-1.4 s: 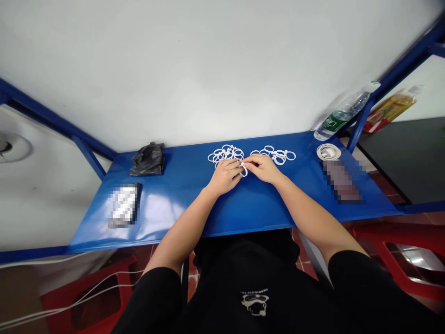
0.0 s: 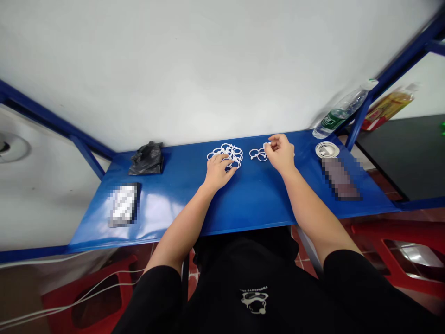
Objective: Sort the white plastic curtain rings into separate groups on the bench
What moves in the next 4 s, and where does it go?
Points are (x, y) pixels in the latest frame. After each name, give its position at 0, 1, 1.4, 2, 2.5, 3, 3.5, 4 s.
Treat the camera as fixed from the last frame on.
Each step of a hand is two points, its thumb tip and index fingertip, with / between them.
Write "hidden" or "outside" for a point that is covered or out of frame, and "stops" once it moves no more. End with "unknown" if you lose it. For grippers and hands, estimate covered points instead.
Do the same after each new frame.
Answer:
white plastic curtain ring: hidden (223, 174) (226, 172) (236, 168) (238, 168) (239, 167) (240, 167) (265, 152)
left hand: (235, 167)/(234, 163) (226, 161)/(225, 158) (229, 173)/(229, 172) (238, 167)/(240, 166) (236, 168)/(241, 165) (238, 168)/(238, 170) (238, 166)/(239, 167) (234, 168)/(234, 162)
right hand: (267, 144)/(267, 140) (265, 144)/(264, 142) (256, 150)/(257, 149) (239, 167)/(236, 167) (242, 166)/(238, 167) (242, 168)/(240, 170) (243, 165)/(240, 166) (266, 153)/(262, 151)

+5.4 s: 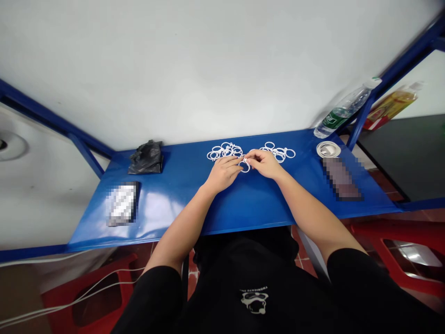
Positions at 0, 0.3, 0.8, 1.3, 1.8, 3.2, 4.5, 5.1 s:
white plastic curtain ring: (245, 166) (241, 168) (239, 169) (238, 167) (260, 147) (258, 144) stops
white plastic curtain ring: hidden (245, 158) (245, 158) (245, 158) (245, 158) (242, 159) (237, 163) (260, 152)
left hand: (240, 169)/(244, 171) (240, 168)/(240, 169) (239, 167)/(238, 168) (240, 165)/(238, 167) (236, 164)/(236, 161) (238, 165)/(238, 162) (238, 169)/(238, 173) (233, 164)/(233, 162)
right hand: (246, 160)/(243, 159) (243, 167)/(242, 167) (242, 167)/(240, 169) (241, 166)/(241, 169) (262, 147)/(258, 145) (243, 163)/(242, 161) (240, 168)/(242, 170) (263, 152)/(264, 153)

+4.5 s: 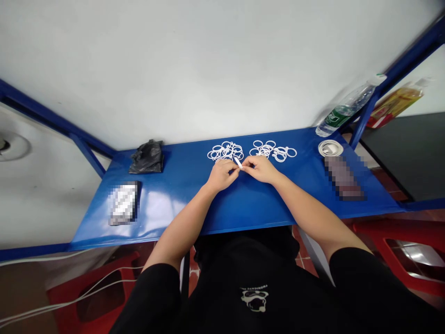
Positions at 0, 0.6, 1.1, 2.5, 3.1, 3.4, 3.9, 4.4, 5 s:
white plastic curtain ring: (238, 162) (261, 151) hidden hidden hidden hidden hidden hidden hidden
white plastic curtain ring: hidden hidden hidden (234, 166) (234, 164) (237, 163) (239, 165) (237, 168) (255, 148)
left hand: (239, 168)/(238, 172) (234, 163)/(234, 161) (235, 169)/(234, 161) (230, 164)/(230, 158) (228, 161)/(232, 160) (234, 165)/(237, 162) (238, 166)/(239, 165) (240, 168)/(237, 166) (239, 165)/(237, 161)
right hand: (241, 168)/(243, 170) (264, 151)/(265, 152) (242, 165)/(238, 154) (239, 165)/(236, 166) (238, 166)/(235, 165) (240, 165)/(238, 165) (241, 167)/(238, 166) (240, 166)/(235, 168) (256, 149)/(251, 148)

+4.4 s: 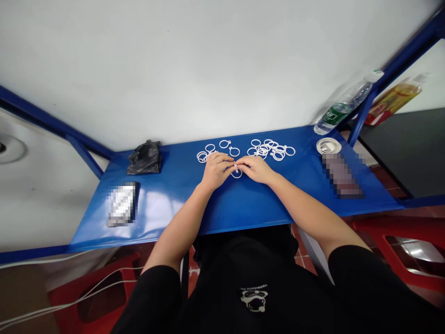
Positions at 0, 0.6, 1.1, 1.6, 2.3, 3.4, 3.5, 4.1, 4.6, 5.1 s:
white plastic curtain ring: (235, 167) (253, 147) hidden hidden hidden hidden hidden hidden hidden hidden
white plastic curtain ring: (234, 151) (234, 151) (234, 151) (234, 151) (234, 151) (234, 152) (235, 154) (233, 161) (238, 166) (237, 167)
left hand: (237, 167)/(235, 166) (237, 165)/(234, 160) (232, 171)/(235, 166) (236, 168)/(235, 168) (237, 166)/(238, 166) (234, 163)/(235, 164) (234, 163)/(235, 164) (229, 156)/(232, 154) (238, 164)/(237, 165) (237, 164)/(237, 166)
right hand: (238, 165)/(233, 167) (254, 148)/(248, 147) (249, 160)/(241, 161) (239, 170)/(235, 168) (239, 165)/(236, 166) (238, 168)/(232, 159) (239, 167)/(232, 161) (236, 166)/(237, 168) stops

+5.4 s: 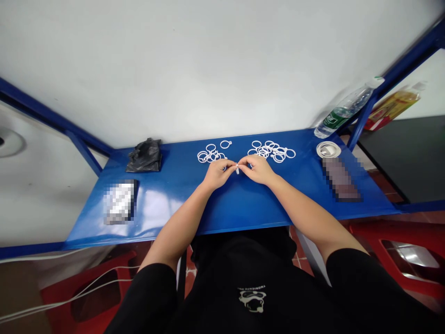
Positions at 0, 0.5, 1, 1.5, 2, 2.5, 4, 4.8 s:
white plastic curtain ring: (237, 169) (235, 166) (249, 151) (275, 145) hidden hidden hidden hidden
white plastic curtain ring: hidden hidden hidden hidden (224, 159) (229, 160) (269, 143) hidden
white plastic curtain ring: hidden hidden hidden hidden hidden hidden (230, 159) (237, 167)
left hand: (238, 166)/(237, 168) (236, 164)/(238, 165) (229, 164)/(228, 158) (227, 165)/(230, 163) (227, 164)/(230, 166) (229, 161)/(233, 160) (231, 167)/(231, 165) (237, 171)/(241, 166)
right hand: (239, 165)/(238, 168) (238, 164)/(235, 163) (252, 151)/(250, 153) (272, 144)/(271, 143) (258, 148)/(258, 150) (242, 164)/(239, 161) (272, 140)/(269, 140) (243, 163)/(238, 159)

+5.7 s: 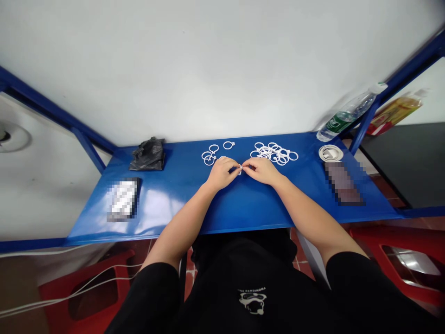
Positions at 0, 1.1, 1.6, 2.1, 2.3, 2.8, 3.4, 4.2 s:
white plastic curtain ring: (240, 170) (239, 169) (254, 154) hidden hidden hidden hidden hidden
white plastic curtain ring: hidden hidden (224, 161) (226, 159) (232, 158) (240, 164) (242, 168) (256, 155)
left hand: (242, 168)/(240, 169) (241, 166)/(240, 168) (225, 158)/(225, 159) (228, 163)/(227, 165) (233, 162)/(232, 163) (240, 166)/(240, 167) (241, 167)/(240, 169) (226, 158)/(225, 159)
right hand: (244, 167)/(241, 169) (243, 167)/(239, 168) (258, 150)/(255, 149) (265, 147)/(262, 145) (249, 159)/(246, 157) (242, 167)/(239, 166) (243, 166)/(238, 167) (260, 154)/(258, 155)

